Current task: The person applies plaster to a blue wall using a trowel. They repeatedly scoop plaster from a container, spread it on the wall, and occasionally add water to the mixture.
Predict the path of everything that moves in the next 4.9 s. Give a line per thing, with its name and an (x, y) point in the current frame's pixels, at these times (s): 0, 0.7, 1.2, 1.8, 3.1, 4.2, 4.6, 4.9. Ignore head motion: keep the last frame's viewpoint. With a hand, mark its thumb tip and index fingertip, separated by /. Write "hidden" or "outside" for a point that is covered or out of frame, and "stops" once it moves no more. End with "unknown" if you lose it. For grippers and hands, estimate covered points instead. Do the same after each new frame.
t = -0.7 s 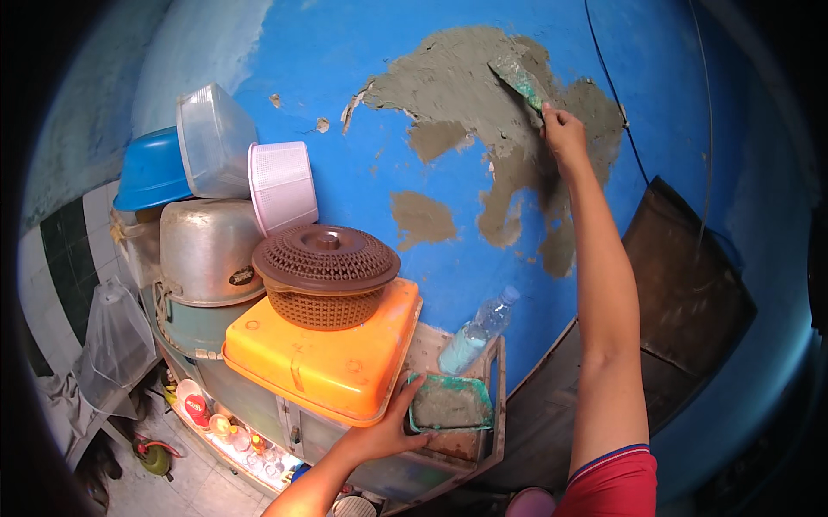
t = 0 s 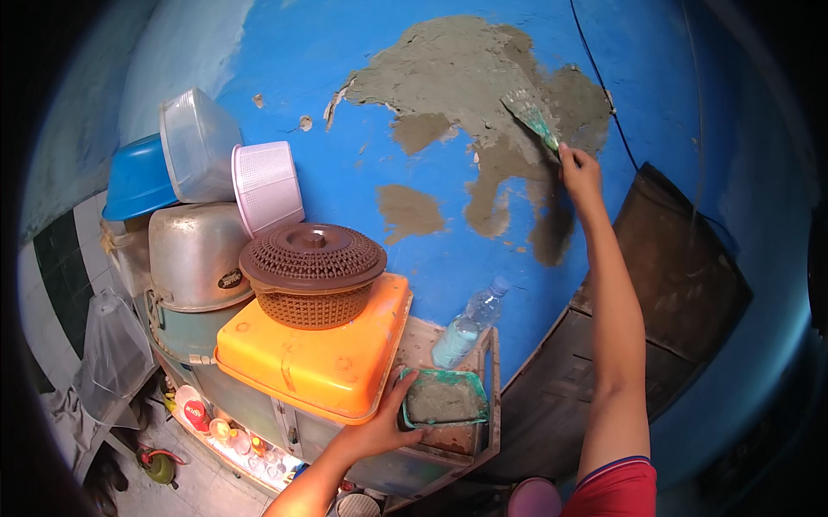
green-handled trowel: (541, 128) (558, 165) (525, 75) (518, 79) (474, 94) (424, 110) (440, 89) (493, 95)
right hand: (560, 146)/(558, 163) (578, 183)/(573, 195) (539, 96)/(542, 112) (532, 100)/(534, 116) (484, 110)/(482, 135) (417, 118)/(407, 138) (435, 106)/(427, 129) (495, 118)/(481, 139)

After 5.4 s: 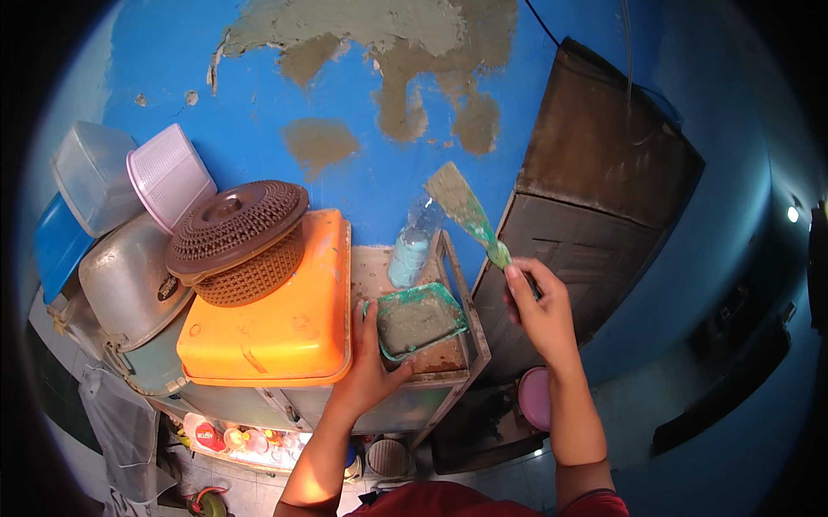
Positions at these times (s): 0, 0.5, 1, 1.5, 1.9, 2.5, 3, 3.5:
green-handled trowel: (479, 226) (470, 330) (427, 332) (443, 332) (457, 332) stops
left hand: (410, 363)/(370, 303) (410, 364)/(367, 300) (387, 355)/(355, 294) (363, 339)/(339, 292) (351, 336)/(327, 290) (359, 339)/(331, 290) (397, 374)/(356, 313) (379, 472)/(376, 455)
right hand: (508, 270)/(500, 270) (499, 347)/(498, 331) (449, 345)/(451, 331) (437, 348)/(441, 339) (457, 368)/(478, 337) (502, 438)/(504, 427) (502, 441)/(502, 434) (497, 438)/(500, 437)

